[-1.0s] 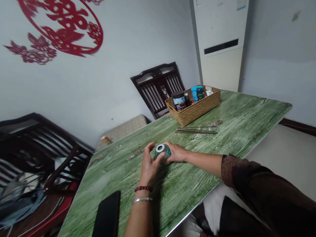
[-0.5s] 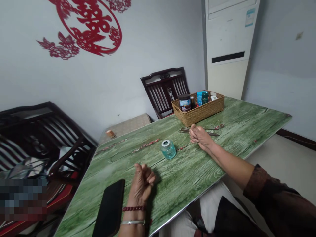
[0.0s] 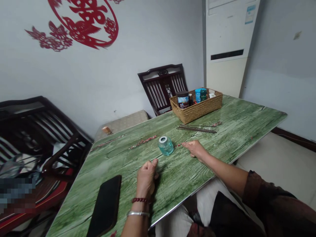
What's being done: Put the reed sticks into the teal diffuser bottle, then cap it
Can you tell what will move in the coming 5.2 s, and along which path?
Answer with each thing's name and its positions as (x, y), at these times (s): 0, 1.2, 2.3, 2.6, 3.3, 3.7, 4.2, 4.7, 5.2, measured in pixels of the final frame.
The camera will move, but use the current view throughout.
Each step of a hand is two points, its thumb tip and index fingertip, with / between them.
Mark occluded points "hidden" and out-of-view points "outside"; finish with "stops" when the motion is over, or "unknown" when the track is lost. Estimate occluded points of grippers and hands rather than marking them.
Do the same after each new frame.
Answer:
silver ring bottle cap: (163, 140) (162, 140) (162, 140) (162, 140) (161, 140) (151, 138) (147, 152) (143, 154) (143, 154)
left hand: (158, 159)/(149, 172) (164, 144)/(161, 134) (150, 140)/(152, 133) unknown
right hand: (181, 144)/(193, 149) (163, 154)/(163, 140) (162, 155)/(163, 139) (162, 155)/(163, 139) (163, 155)/(163, 139) (162, 155)/(163, 139) (162, 155)/(163, 139) (179, 128)/(179, 127) (194, 131)/(193, 131)

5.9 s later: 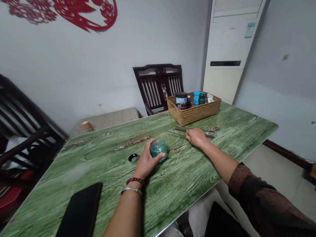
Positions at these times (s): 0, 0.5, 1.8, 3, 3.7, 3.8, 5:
dark reed stick: (183, 136) (160, 119) (155, 124) stops
dark reed stick: hidden hidden hidden (188, 134) (166, 116) (161, 120) (155, 123)
right hand: (188, 135)/(188, 137) (158, 121)/(160, 118) (190, 132)/(190, 132) (192, 133)/(192, 135) (164, 114)/(166, 114) (158, 117)/(161, 116) (190, 134)/(190, 133)

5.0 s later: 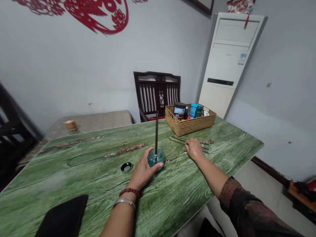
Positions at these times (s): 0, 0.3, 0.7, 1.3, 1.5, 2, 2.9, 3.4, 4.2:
dark reed stick: (185, 142) (185, 141) (184, 128) (159, 128) (157, 132) stops
dark reed stick: hidden hidden hidden hidden hidden hidden (186, 143) (186, 140) (165, 124)
right hand: (187, 145)/(187, 145) (186, 147)/(186, 147) (187, 133)/(186, 133) (159, 127)/(161, 125) (156, 135)/(157, 133) (194, 139)/(191, 139) (188, 146)/(189, 147) (188, 143)/(188, 145) (159, 133)/(162, 133)

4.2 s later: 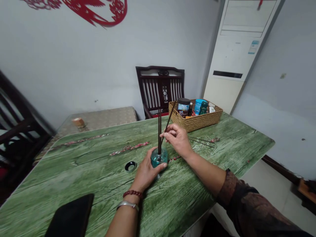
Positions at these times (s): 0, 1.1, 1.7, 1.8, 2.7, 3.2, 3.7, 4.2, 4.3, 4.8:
dark reed stick: (168, 123) (165, 139) (165, 139) (165, 139) (165, 139) (165, 139) (165, 139) (165, 139) (165, 139) hidden
dark reed stick: hidden (190, 141) (189, 139) (187, 133) (163, 128) (151, 138) stops
dark reed stick: hidden hidden hidden hidden (200, 139) (200, 139) (191, 139) (193, 122) (196, 119) (178, 126)
right hand: (162, 134)/(165, 133) (196, 142)/(196, 140) (192, 142)/(191, 143) (192, 137)/(191, 136) (160, 138)/(162, 136) (196, 135)/(194, 133) (197, 139)/(197, 140) (190, 129)/(191, 129) (189, 128)/(191, 127) (171, 134)/(174, 133)

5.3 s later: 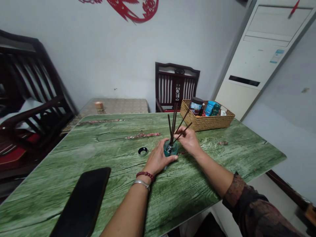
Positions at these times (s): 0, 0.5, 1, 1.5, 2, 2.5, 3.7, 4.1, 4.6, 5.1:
teal glass diffuser bottle: (171, 149) (168, 149) (162, 135) (165, 127) (171, 125) (171, 125) (177, 156) (179, 153) stops
silver ring bottle cap: (143, 151) (143, 151) (143, 151) (143, 151) (143, 151) (143, 151) (143, 151) (142, 148) (150, 143) (169, 134)
dark reed stick: (174, 123) (174, 123) (165, 111) (166, 105) (174, 104) (174, 104) (173, 124) (211, 109) hidden hidden
dark reed stick: (175, 123) (175, 123) (165, 111) (167, 105) (174, 105) (174, 105) (174, 124) (212, 109) hidden hidden
dark reed stick: (175, 123) (175, 123) (165, 111) (167, 106) (174, 105) (174, 105) (175, 125) (212, 110) hidden hidden
dark reed stick: (170, 127) (170, 127) (158, 112) (160, 106) (165, 105) (165, 105) (169, 124) hidden hidden hidden
left hand: (177, 157)/(170, 140) (174, 155)/(168, 141) (164, 137)/(158, 128) (166, 126)/(156, 118) (155, 134)/(147, 119) (159, 143)/(152, 127) (182, 157)/(177, 141) (148, 145)/(144, 137) (154, 141)/(152, 137) (171, 136)/(166, 130)
right hand: (173, 136)/(175, 135) (184, 141)/(181, 140) (181, 143)/(179, 140) (179, 143)/(178, 140) (192, 128)/(188, 116) (187, 136)/(185, 126) (168, 139)/(168, 139) (202, 113)/(190, 126) (201, 145)/(203, 141) (198, 142)/(200, 137)

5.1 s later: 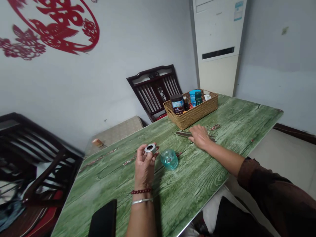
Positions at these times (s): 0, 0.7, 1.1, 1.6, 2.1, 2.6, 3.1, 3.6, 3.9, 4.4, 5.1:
teal glass diffuser bottle: (169, 160) (168, 157) (169, 157) (168, 157) (168, 157) (164, 155) (159, 155) (159, 155) (159, 157) stops
silver ring bottle cap: (150, 149) (165, 152) (165, 151) (166, 150) (165, 151) (160, 150) (155, 151) stops
left hand: (151, 151)/(147, 145) (169, 157)/(163, 150) (164, 156)/(163, 148) (167, 158)/(160, 144) (170, 156)/(159, 144) (165, 153)/(154, 145) (162, 152)/(148, 144) (157, 154)/(153, 146) (152, 155)/(144, 147) (148, 170)/(144, 184) (137, 159)/(136, 157)
right hand: (189, 138)/(189, 133) (169, 170)/(165, 152) (168, 171)/(165, 153) (168, 170)/(165, 152) (169, 170)/(165, 152) (163, 166)/(162, 150) (159, 164)/(159, 149) (158, 165)/(159, 149) (159, 164)/(160, 142) (174, 148)/(185, 153) (165, 155)/(169, 150)

